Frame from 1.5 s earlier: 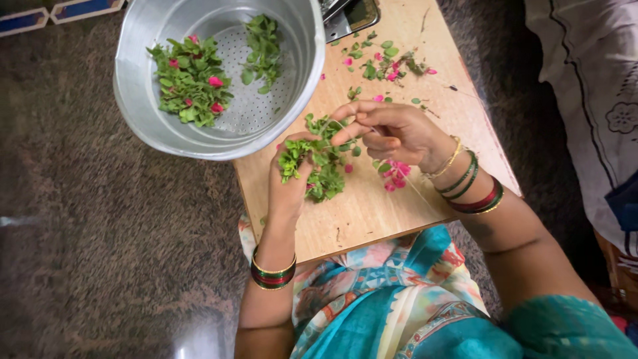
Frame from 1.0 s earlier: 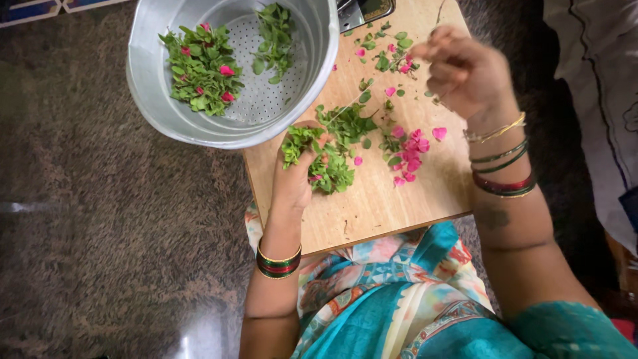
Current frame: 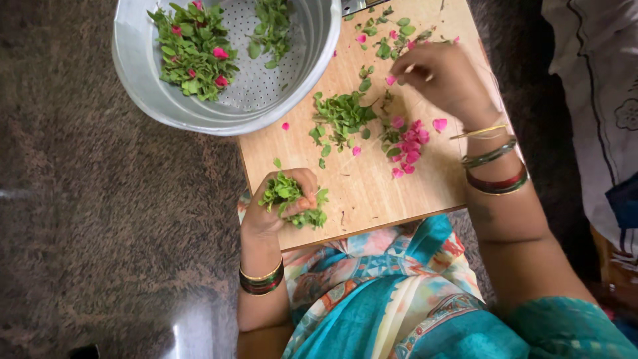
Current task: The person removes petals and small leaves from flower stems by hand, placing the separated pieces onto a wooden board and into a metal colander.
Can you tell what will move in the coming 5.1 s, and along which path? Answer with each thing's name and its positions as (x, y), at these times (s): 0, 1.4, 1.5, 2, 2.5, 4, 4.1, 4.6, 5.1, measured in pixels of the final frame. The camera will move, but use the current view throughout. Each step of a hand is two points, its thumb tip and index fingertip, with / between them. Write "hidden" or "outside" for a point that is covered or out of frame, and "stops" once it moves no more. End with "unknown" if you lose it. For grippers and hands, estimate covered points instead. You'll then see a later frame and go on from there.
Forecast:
green leaf garland bunch: (292, 201) (314, 150) (312, 148) (314, 144) (318, 138) stops
green leafy sprig: (347, 111) (331, 101) (331, 102) (327, 112) (325, 107) hidden hidden hidden hidden
left hand: (309, 210)/(310, 204) (326, 129)/(324, 123) (323, 129)/(320, 121) (330, 138)/(322, 121) (318, 127)/(321, 124) (312, 122)/(311, 122) stops
right hand: (402, 77)/(396, 69) (354, 106)/(347, 109) (354, 110)/(347, 111) (351, 119)/(351, 118) (339, 129)/(338, 122) (340, 126)/(335, 120) (339, 126)/(334, 122) (339, 126)/(337, 118) (336, 126)/(334, 115)

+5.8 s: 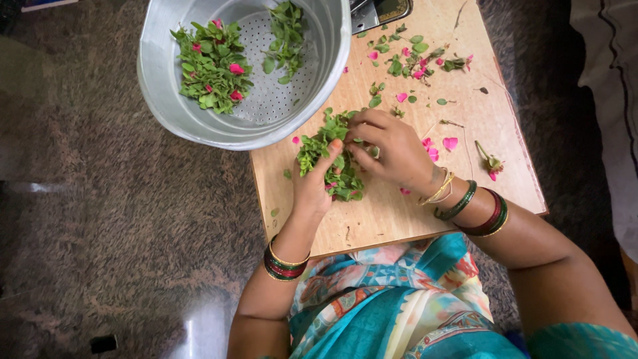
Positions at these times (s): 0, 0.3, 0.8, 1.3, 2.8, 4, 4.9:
right hand: (354, 148)/(352, 140) (362, 145)/(356, 138) (356, 146)/(350, 133) (358, 144)/(359, 144) (352, 143)/(354, 133) (357, 137)/(351, 128) (372, 106)/(374, 106)

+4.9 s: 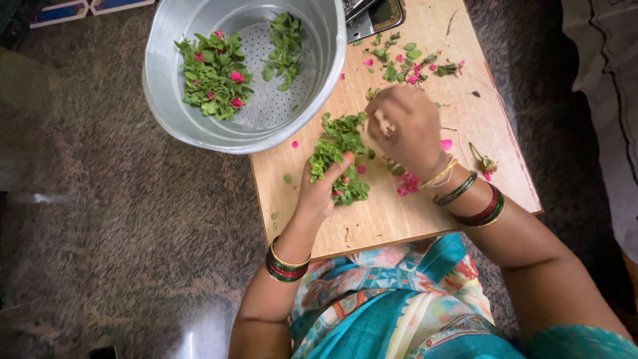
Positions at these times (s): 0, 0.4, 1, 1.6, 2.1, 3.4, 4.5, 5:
left hand: (345, 156)/(343, 146) (337, 150)/(337, 139) (339, 150)/(340, 139) (345, 152)/(344, 140) (343, 155)/(342, 145) (331, 148)/(329, 141) stops
right hand: (373, 115)/(375, 114) (364, 141)/(358, 139) (352, 145)/(350, 140) (356, 146)/(358, 141) (363, 151)/(363, 146) (365, 157)/(339, 141) (366, 125)/(361, 132) (364, 130)/(358, 136)

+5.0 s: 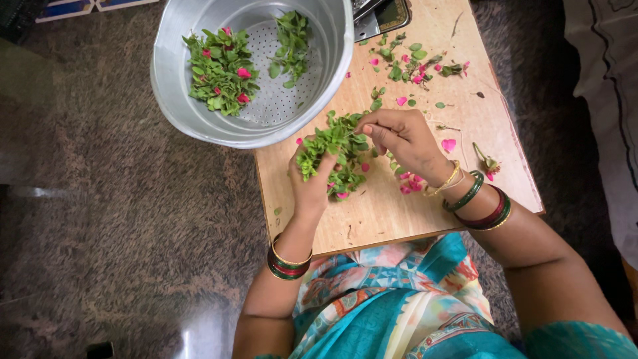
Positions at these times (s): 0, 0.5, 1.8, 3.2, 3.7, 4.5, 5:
green leaf garland bunch: (333, 155) (330, 155) (330, 162) (324, 174) (326, 164) (327, 167) (328, 170)
thin white thread: (353, 134) (346, 140) hidden (362, 156) (366, 138) (363, 132) (356, 128)
left hand: (333, 151)/(329, 143) (331, 148)/(324, 142) (328, 149)/(330, 136) (340, 168)/(339, 155) (335, 155)/(328, 133) (330, 153)/(334, 137) (336, 151)/(334, 142)
right hand: (366, 128)/(360, 134) (363, 137)/(358, 143) (390, 126)/(368, 130) (404, 122)/(343, 159) (379, 126)/(346, 132) (371, 132)/(344, 125) (372, 135)/(344, 126)

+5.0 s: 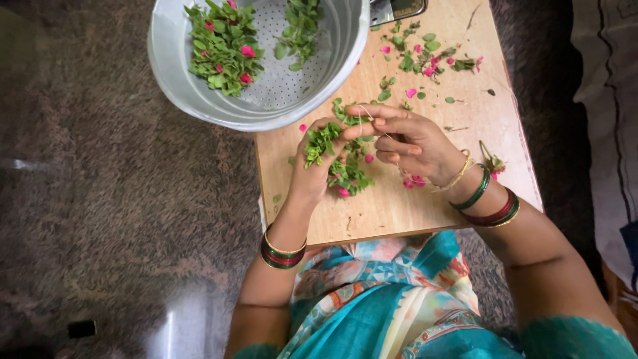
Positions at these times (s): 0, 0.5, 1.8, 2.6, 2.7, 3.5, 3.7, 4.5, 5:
green leaf garland bunch: (334, 158) (334, 157) (324, 161) (350, 199) (351, 194) (354, 184) (355, 175) (363, 177) (363, 175)
thin white thread: (366, 116) (370, 117) (382, 107) hidden hidden hidden hidden hidden (402, 205)
pink rose petal: hidden hidden hidden hidden hidden hidden (419, 166) (410, 180) (393, 165)
left hand: (344, 138)/(342, 129) (338, 139)/(338, 129) (324, 144)/(327, 138) (367, 227)/(368, 217) (368, 222)/(368, 212) (374, 204)/(373, 194) (378, 191)/(373, 179) (386, 176)/(386, 166) (385, 172)/(385, 160)
right hand: (383, 123)/(353, 112) (386, 122)/(358, 115) (463, 75)/(452, 79) (490, 166)/(487, 152) (469, 160)/(467, 143) (434, 179)/(432, 167) (432, 177)/(429, 167) (418, 178)/(415, 173) (405, 167)/(407, 150)

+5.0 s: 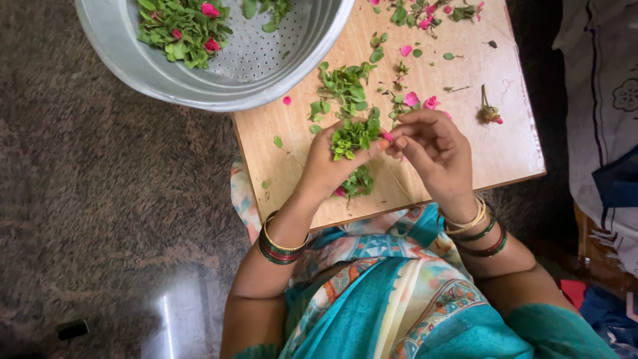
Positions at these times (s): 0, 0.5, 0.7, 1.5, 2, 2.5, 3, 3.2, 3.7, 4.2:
thin white thread: (399, 182) (410, 190) (409, 190) (415, 194) (402, 181) (399, 190) stops
pink rose petal: (388, 138) (379, 123) (374, 122) (370, 122) (371, 117) hidden hidden hidden hidden hidden
pink rose petal: hidden hidden hidden hidden (403, 156) (387, 141) (393, 141) (391, 140) (379, 137) (374, 130)
left hand: (379, 147)/(377, 132) (376, 132)/(372, 127) (371, 132)/(367, 120) (364, 128)/(361, 114) (365, 127)/(362, 112) (377, 143)/(379, 131) (379, 149)/(382, 136) (379, 151)/(381, 136) (372, 141)/(369, 131) (366, 138)/(363, 124)
right hand: (402, 141)/(403, 119) (473, 125)/(472, 114) (451, 134)/(450, 120) (464, 126)/(458, 112) (411, 157)/(407, 148) (394, 152)/(391, 146) (398, 148)/(407, 138) (403, 147)/(412, 130) (464, 135)/(461, 127) (439, 131)/(441, 123)

